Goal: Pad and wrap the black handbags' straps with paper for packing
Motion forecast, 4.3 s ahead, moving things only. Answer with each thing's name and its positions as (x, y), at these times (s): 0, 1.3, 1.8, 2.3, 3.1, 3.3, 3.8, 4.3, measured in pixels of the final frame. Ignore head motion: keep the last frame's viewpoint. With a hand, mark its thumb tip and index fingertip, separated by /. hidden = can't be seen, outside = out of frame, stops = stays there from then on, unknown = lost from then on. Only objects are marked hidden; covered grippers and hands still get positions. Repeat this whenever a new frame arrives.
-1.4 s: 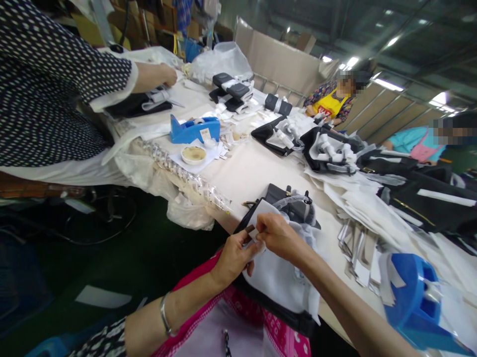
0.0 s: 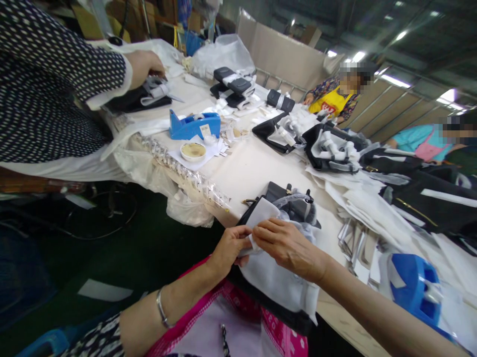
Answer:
black handbag: (277, 258) hidden hidden hidden (281, 255) (282, 252) (283, 250) (284, 247)
small white paper strap wrap: (252, 241) hidden hidden hidden (272, 233) (272, 234) (271, 234) (270, 230)
piece of clear tape: hidden (457, 316) outside outside (263, 240) (262, 242) (266, 240) (266, 236)
right hand: (256, 246)/(257, 248) (465, 326)/(457, 316) outside outside (265, 247)/(264, 257) (266, 250)/(265, 259) (269, 250)/(267, 244) (269, 242)/(272, 236)

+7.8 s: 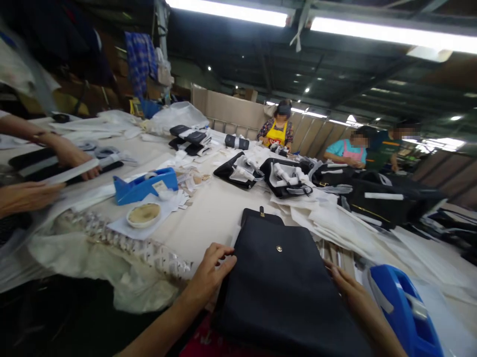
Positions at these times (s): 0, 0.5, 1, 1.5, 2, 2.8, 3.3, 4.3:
black handbag: (282, 283) (279, 275) (268, 272) (266, 275) (266, 278) (265, 248) (263, 273) (269, 269)
left hand: (235, 258)/(237, 254) (251, 224)/(250, 232) (244, 228)/(243, 230) (243, 230)/(241, 233) (249, 228)/(260, 231) (260, 229)/(258, 234) (254, 228)/(261, 228) (265, 259)/(277, 250)
right hand: (328, 266)/(321, 259) (303, 238)/(301, 237) (289, 241)/(294, 247) (274, 249)/(268, 237) (274, 252)/(269, 240) (273, 259)/(271, 236) (273, 253)/(268, 241) (329, 281)/(321, 276)

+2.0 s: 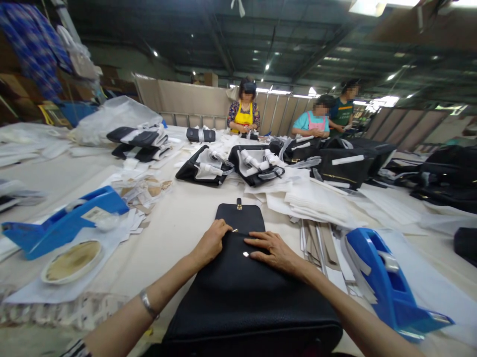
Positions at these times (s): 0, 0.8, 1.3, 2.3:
black handbag: (247, 285) (243, 250) (243, 280) (249, 274)
left hand: (220, 234)/(234, 233) (235, 229)/(235, 234) (227, 231)/(236, 228) (242, 265)/(254, 250)
right hand: (249, 255)/(244, 241) (248, 267)/(244, 238) (248, 258)/(243, 243) (309, 269)/(301, 265)

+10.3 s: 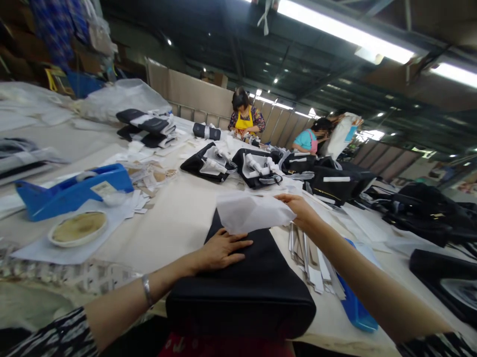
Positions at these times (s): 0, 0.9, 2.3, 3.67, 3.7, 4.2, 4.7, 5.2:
white tissue paper sheet: (252, 211) (249, 221) (237, 241) (236, 246) (236, 247) (240, 250) stops
left hand: (244, 257)/(253, 243) (243, 257)/(246, 249) (216, 225)/(218, 214) (228, 223)/(231, 225) (229, 224)/(231, 225) (235, 227)/(234, 227) stops
right hand: (277, 204)/(273, 199) (241, 236)/(243, 224) (233, 250)/(226, 231) (237, 249)/(230, 230) (240, 243)/(232, 228) (245, 235)/(247, 229) stops

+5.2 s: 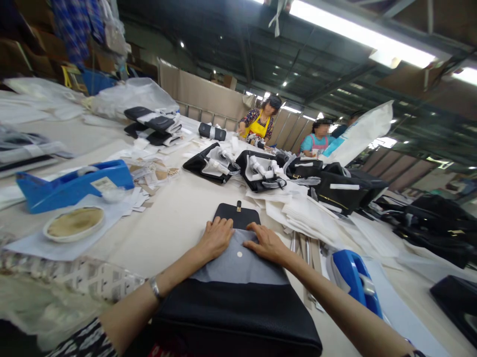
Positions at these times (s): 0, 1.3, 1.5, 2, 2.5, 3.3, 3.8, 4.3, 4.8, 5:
left hand: (234, 229)/(232, 230) (235, 248)/(247, 245) (235, 248)/(248, 246) (235, 248)/(248, 249) (236, 248)/(247, 254) (233, 248)/(248, 245) (233, 247)/(244, 242) (234, 248)/(246, 245) (233, 249)/(237, 249) (234, 249)/(240, 250)
right hand: (245, 243)/(248, 232) (246, 253)/(238, 256) (243, 253)/(238, 254) (244, 251)/(240, 253) (245, 250)/(241, 253) (247, 254)/(239, 256) (243, 256)/(241, 250) (246, 253)/(240, 255) (247, 254)/(240, 239) (247, 256)/(243, 236)

